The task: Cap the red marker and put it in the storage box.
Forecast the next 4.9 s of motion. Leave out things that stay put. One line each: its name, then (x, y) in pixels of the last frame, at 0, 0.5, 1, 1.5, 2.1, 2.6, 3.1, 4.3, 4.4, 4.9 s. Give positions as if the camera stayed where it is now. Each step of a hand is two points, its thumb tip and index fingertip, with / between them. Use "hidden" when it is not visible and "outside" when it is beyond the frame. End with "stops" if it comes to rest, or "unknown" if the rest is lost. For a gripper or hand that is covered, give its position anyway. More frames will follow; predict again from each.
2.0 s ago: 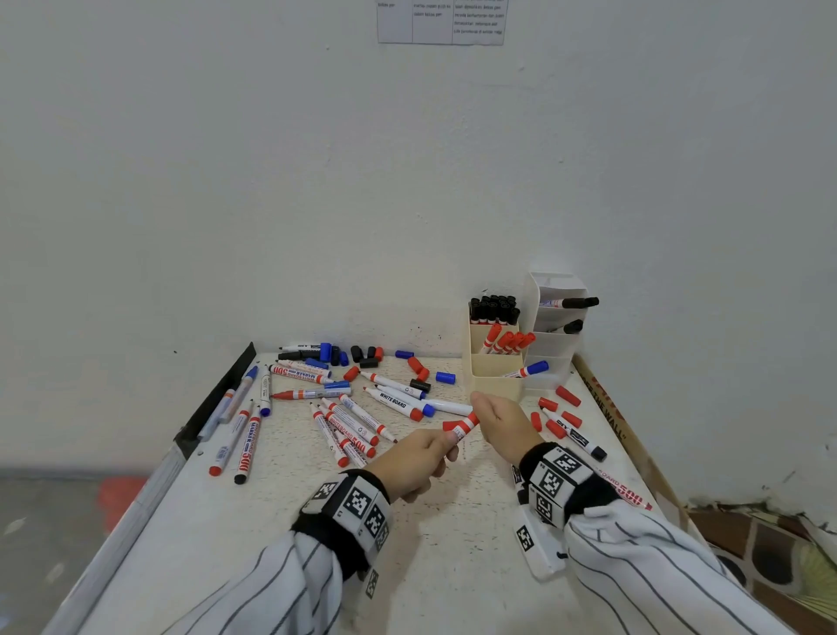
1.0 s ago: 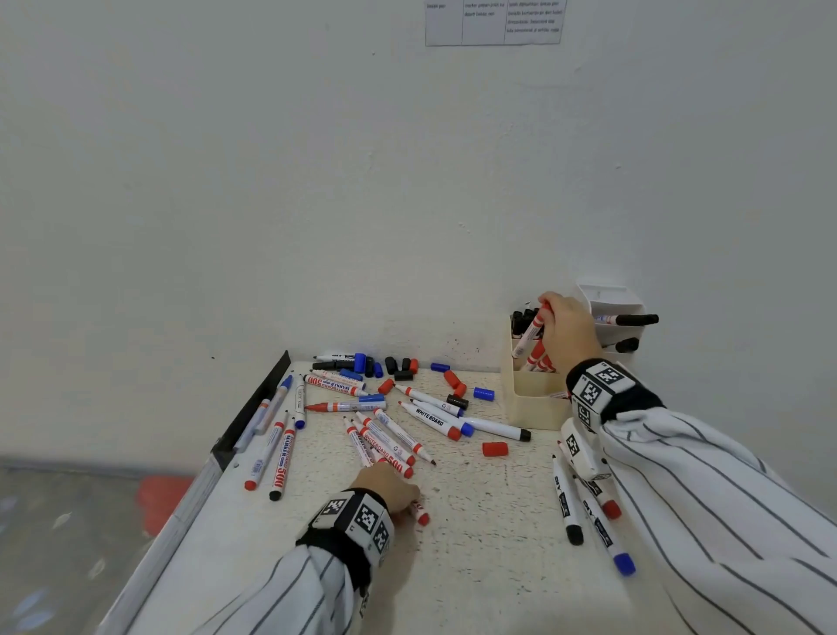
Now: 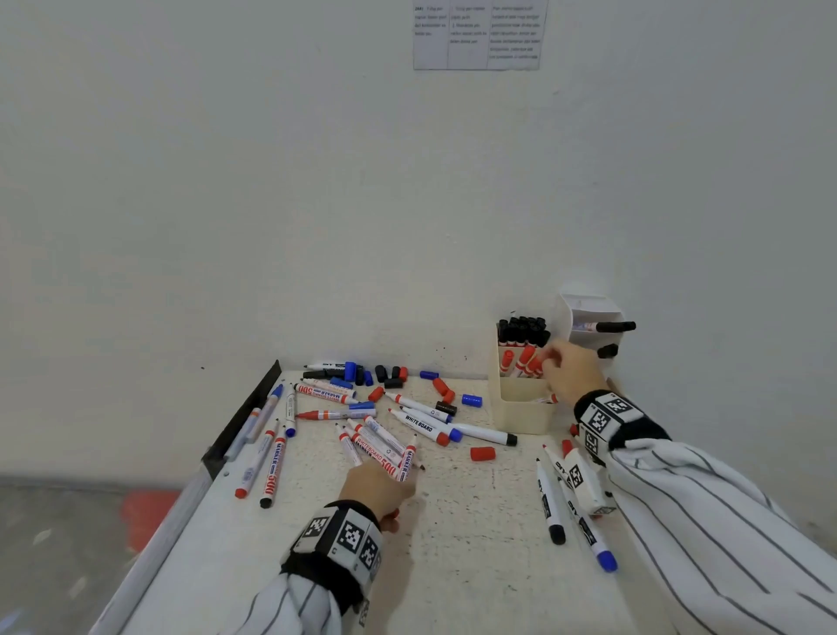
red whiteboard marker: (405, 462) (424, 461) (427, 475) (436, 478) (437, 478) (434, 471) (439, 464) (445, 466) (448, 464) (435, 462)
red marker cap: (572, 454) (572, 454) hidden hidden (559, 438) (524, 436) (484, 434) (473, 456) (474, 456) (458, 452)
left hand: (409, 481)/(395, 488) (415, 490)/(408, 472) (401, 488)/(404, 474) (413, 483)/(419, 480) (409, 481)/(414, 475) (407, 478)/(415, 475) (410, 472)/(420, 463) (412, 472)/(424, 461) (426, 471)/(433, 458) (422, 460)/(424, 462)
right hand: (550, 357)/(538, 361) (585, 461)/(562, 445) (564, 442)/(556, 433) (563, 454)/(556, 439) (552, 449)/(558, 442) (535, 422)/(538, 422) (494, 434)/(480, 421) (476, 446)/(473, 450) (474, 438)/(477, 462) (457, 425)/(450, 445)

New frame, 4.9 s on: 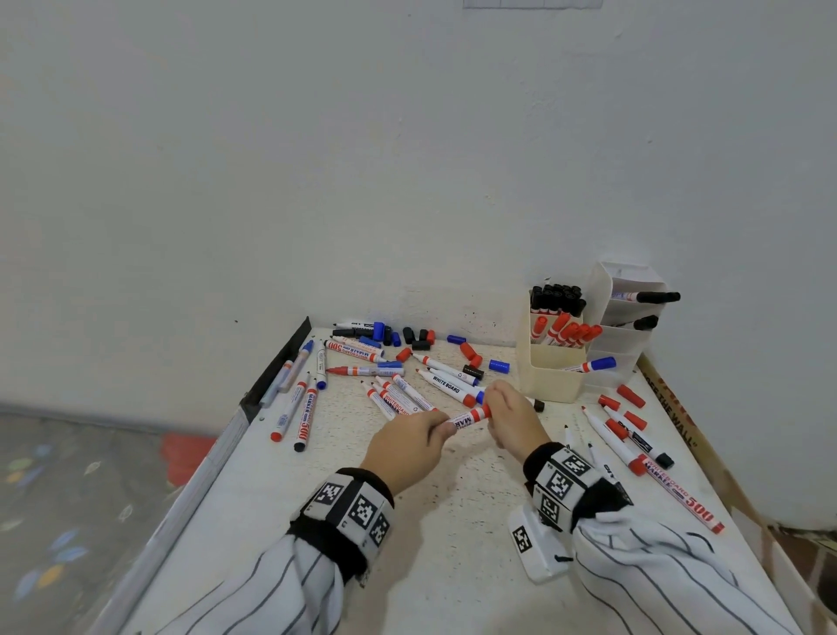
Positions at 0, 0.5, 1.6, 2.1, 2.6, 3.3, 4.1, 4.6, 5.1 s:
red whiteboard marker: (464, 419) (451, 393) (539, 328) stops
red whiteboard marker: (382, 405) (382, 405) (374, 422) (389, 392) (422, 390) (443, 402) (462, 417) (472, 421) (488, 404)
red marker cap: (488, 410) (464, 376) (542, 318) stops
red marker cap: (616, 428) (616, 428) (616, 428) (616, 428) (616, 428) (591, 405) (561, 377) (511, 401) (511, 395)
left hand: (452, 415)/(453, 419) (435, 396)/(445, 420) (389, 425)/(384, 417) (396, 411)/(392, 407) (422, 413)/(413, 395) (445, 417)/(439, 403) (464, 422)/(462, 412) (471, 426)/(471, 415) (481, 404)/(480, 396)
right hand: (487, 385)/(480, 403) (458, 366)/(457, 362) (553, 319)/(540, 303) (543, 381)/(531, 378) (657, 481)/(660, 466) (605, 430)/(607, 409) (549, 385)/(552, 372) (510, 403)/(497, 386) (512, 369)/(515, 399)

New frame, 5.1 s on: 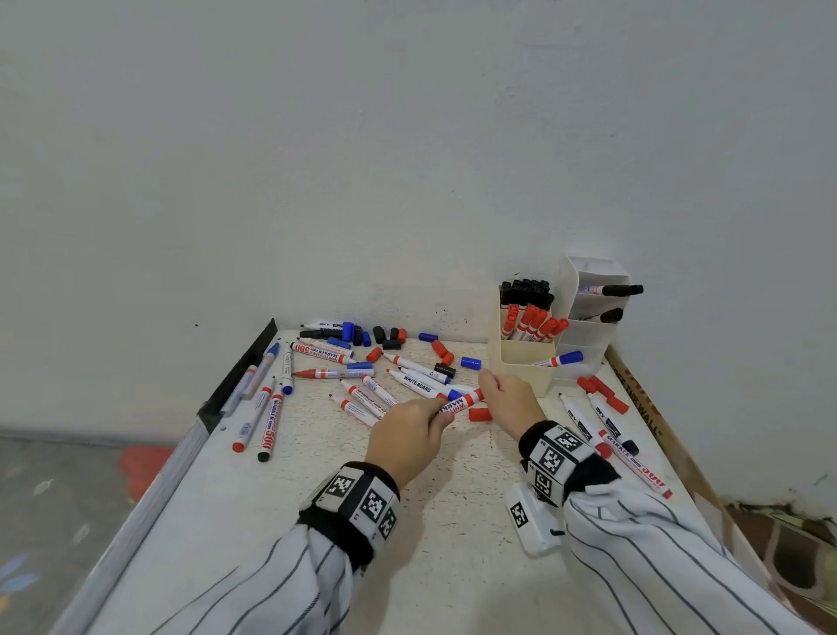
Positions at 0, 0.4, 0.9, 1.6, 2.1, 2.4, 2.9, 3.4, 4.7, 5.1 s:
red whiteboard marker: (458, 405) (434, 403) (520, 299) (512, 319) hidden hidden hidden hidden hidden hidden
red whiteboard marker: (358, 412) (358, 412) (371, 420) (352, 438) (337, 380) (348, 380) (348, 380) (355, 379) (372, 370) (465, 300)
red marker cap: (480, 394) (450, 390) (541, 271) (522, 305) hidden hidden hidden hidden hidden hidden
red marker cap: (447, 359) (447, 359) (447, 359) (447, 359) (447, 359) (447, 359) (431, 349) (411, 338) (396, 364) (495, 274)
left hand: (451, 404)/(450, 396) (429, 396)/(430, 431) (370, 418)/(372, 412) (361, 424)/(350, 413) (347, 398)/(340, 383) (356, 398)/(351, 382) (355, 397)/(353, 387) (366, 390)/(364, 378) (383, 382)/(395, 393) (378, 404)/(384, 396)
right hand: (481, 367)/(485, 397) (443, 360)/(453, 391) (540, 268)/(536, 265) (522, 306)/(519, 298) (503, 303)/(495, 297) (435, 340)/(435, 338) (432, 348)/(439, 350) (405, 345)/(402, 332) (385, 346)/(397, 368) (485, 274)/(485, 269)

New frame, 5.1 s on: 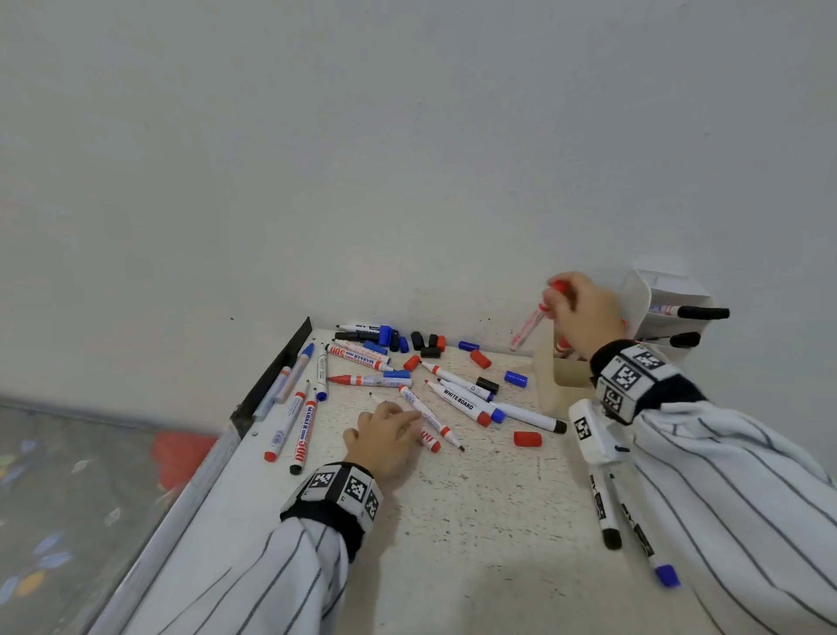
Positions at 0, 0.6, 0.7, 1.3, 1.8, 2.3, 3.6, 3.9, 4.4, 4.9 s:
red whiteboard marker: (534, 322) (581, 335) (576, 337) (570, 339) hidden hidden hidden hidden hidden hidden
red whiteboard marker: (416, 432) (396, 405) (393, 403) (378, 395) (376, 398) (370, 386) (410, 386) (420, 398) (439, 402) (433, 400)
red marker cap: (557, 288) (599, 315) (592, 321) (577, 330) hidden hidden hidden hidden hidden hidden
red marker cap: (441, 343) (441, 343) (441, 343) (441, 343) (441, 343) hidden (435, 367) (450, 378) (458, 388) (462, 374)
left hand: (418, 421)/(423, 411) (391, 420)/(389, 414) (388, 409)/(383, 399) (384, 402)/(364, 376) (383, 399)/(365, 378) (384, 400)/(370, 379) (394, 402)/(407, 381) (422, 413)/(418, 388) (425, 406)/(438, 423) (415, 387)/(432, 399)
right hand: (548, 288)/(546, 281) (596, 314)/(598, 303) (589, 321)/(586, 317) (578, 331)/(582, 326) (504, 329)/(495, 327) (420, 346)/(430, 346) (436, 369)/(423, 362) (441, 353)/(456, 383) (458, 361)/(466, 389) (445, 368)/(463, 385)

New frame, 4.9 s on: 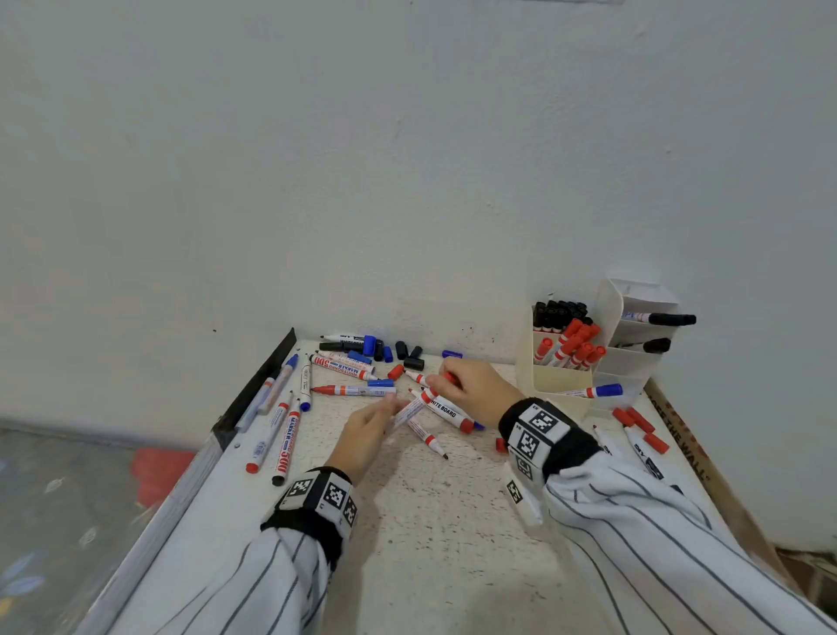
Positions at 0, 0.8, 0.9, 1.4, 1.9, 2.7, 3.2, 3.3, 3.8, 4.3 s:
red whiteboard marker: (413, 407) (562, 336) (559, 335) (551, 345) hidden hidden hidden hidden hidden hidden
black marker with red label: (286, 446) (324, 427) (328, 424) (351, 412) (345, 406) (349, 411) stops
red marker cap: (442, 381) (584, 302) (578, 307) (564, 329) hidden hidden hidden hidden hidden hidden
left hand: (396, 395)/(413, 407) (334, 439)/(318, 421) (335, 438)/(321, 421) (353, 409)/(338, 382) (350, 406)/(341, 382) (356, 416)/(347, 388) (356, 420)/(351, 390) (357, 420)/(351, 389) (358, 423)/(354, 390) (363, 413)/(352, 389)
right hand: (426, 376)/(443, 392) (579, 299)/(577, 296) (574, 306)/(573, 297) (562, 329)/(559, 323) (531, 330)/(525, 322) (395, 352)/(403, 355) (410, 348)/(418, 343) (411, 356)/(415, 350) (399, 361)/(405, 354) (405, 339)/(411, 334)

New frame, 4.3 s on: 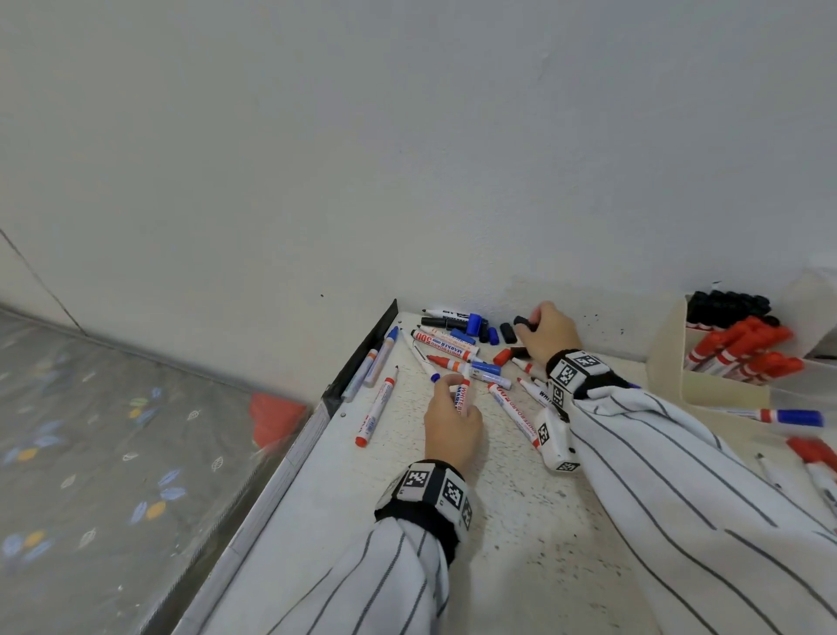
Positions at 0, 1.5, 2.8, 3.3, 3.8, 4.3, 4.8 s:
black marker with red label: (462, 395) (563, 430) (599, 510) (741, 345) (752, 288) (722, 292) (699, 306)
red whiteboard marker: (517, 416) (517, 416) (517, 416) (524, 424) (515, 439) (482, 412) (465, 409)
black marker cap: (523, 323) (600, 423) (636, 509) (804, 319) (818, 259) (754, 258) (702, 291)
left hand: (472, 401)/(461, 373) (557, 426)/(564, 425) (617, 500)/(586, 544) (532, 452)/(536, 419) (519, 434)/(514, 412) (493, 386)/(484, 396) (472, 380)/(461, 388)
right hand: (522, 323)/(528, 317) (591, 396)/(602, 430) (623, 456)/(635, 514) (780, 316)/(773, 309) (809, 260)/(791, 255) (748, 257)/(749, 252) (711, 297)/(709, 295)

